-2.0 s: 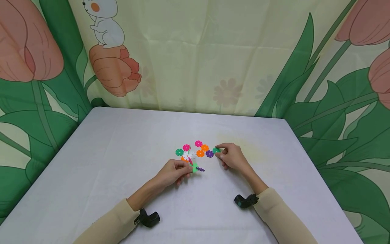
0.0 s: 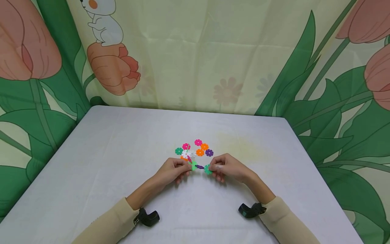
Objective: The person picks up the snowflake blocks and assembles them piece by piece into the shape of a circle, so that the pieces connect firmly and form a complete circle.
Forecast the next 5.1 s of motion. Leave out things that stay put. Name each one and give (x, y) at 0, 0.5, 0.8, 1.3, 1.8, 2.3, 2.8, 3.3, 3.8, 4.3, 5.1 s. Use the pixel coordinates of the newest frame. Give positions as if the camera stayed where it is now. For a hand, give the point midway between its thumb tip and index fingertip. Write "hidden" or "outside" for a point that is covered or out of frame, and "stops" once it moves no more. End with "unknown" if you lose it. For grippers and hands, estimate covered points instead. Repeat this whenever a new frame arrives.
teal snowflake block: (208, 169) (207, 172) (207, 172) (206, 172) (205, 172) (204, 173) (204, 174) (203, 172) (198, 168) stops
right hand: (211, 172) (210, 174) (211, 174) (209, 174) (208, 174) (208, 176) (206, 176) (207, 174) (203, 172) (199, 172) (198, 173)

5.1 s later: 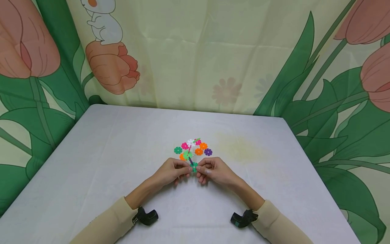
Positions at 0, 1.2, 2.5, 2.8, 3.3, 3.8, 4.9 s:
purple snowflake block: (208, 152) (208, 151) (210, 157) (204, 161) (201, 167) stops
right hand: (197, 172) (209, 151) (213, 160) (208, 165) (205, 172) stops

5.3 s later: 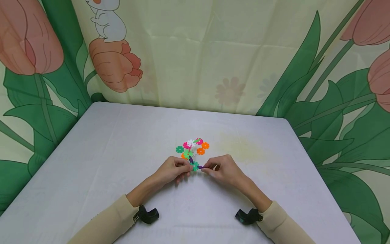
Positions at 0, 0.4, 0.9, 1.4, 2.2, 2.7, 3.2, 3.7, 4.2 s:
right hand: (205, 173) (204, 172) (204, 172) (204, 171) (202, 172) (202, 169) (203, 162) (209, 147) (208, 146)

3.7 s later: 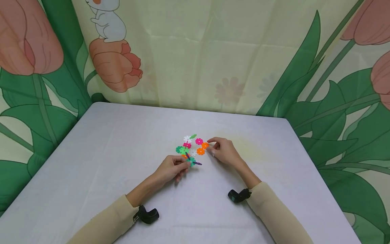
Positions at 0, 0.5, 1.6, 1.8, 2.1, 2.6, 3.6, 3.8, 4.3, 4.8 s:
orange snowflake block: (205, 145) (207, 145) (210, 157) (208, 163) (206, 165) (205, 165) (204, 167) stops
right hand: (209, 147) (208, 147) (213, 163) (212, 168) (210, 170) (209, 171) (208, 175) stops

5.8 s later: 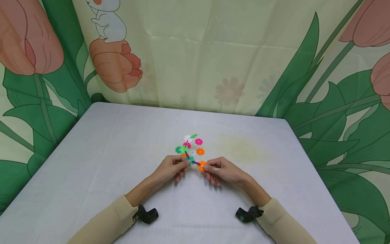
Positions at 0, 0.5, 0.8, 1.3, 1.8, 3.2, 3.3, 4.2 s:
teal snowflake block: (190, 160) (183, 157) stops
purple snowflake block: (196, 163) (190, 160) stops
orange snowflake block: (202, 166) (196, 164) (194, 163) stops
orange snowflake block: (200, 152) (200, 152) (200, 152) (200, 152) (200, 152) (205, 153) (205, 153) (202, 162)
right hand: (205, 174) (198, 172) (196, 171) (196, 175) (205, 157) (208, 155) (208, 157) (204, 167)

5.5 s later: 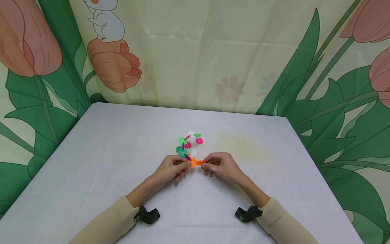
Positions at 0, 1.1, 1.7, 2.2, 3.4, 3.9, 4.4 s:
multicolored snowflake block chain: (182, 141) (182, 141) (182, 141) (184, 142) (180, 131) stops
teal snowflake block: (183, 153) (183, 153) (182, 153) (183, 154) (176, 140) stops
purple snowflake block: (188, 158) (188, 158) (187, 158) (187, 159) (179, 146) stops
orange snowflake block: (193, 163) (193, 162) (193, 162) (192, 164) (184, 152) stops
orange snowflake block: (200, 163) (199, 162) (199, 162) (198, 164) (190, 153) stops
left hand: (192, 167) (192, 166) (192, 167) (191, 168) (185, 156) stops
right hand: (204, 167) (202, 167) (202, 167) (201, 168) (198, 156) (194, 153) (201, 156)

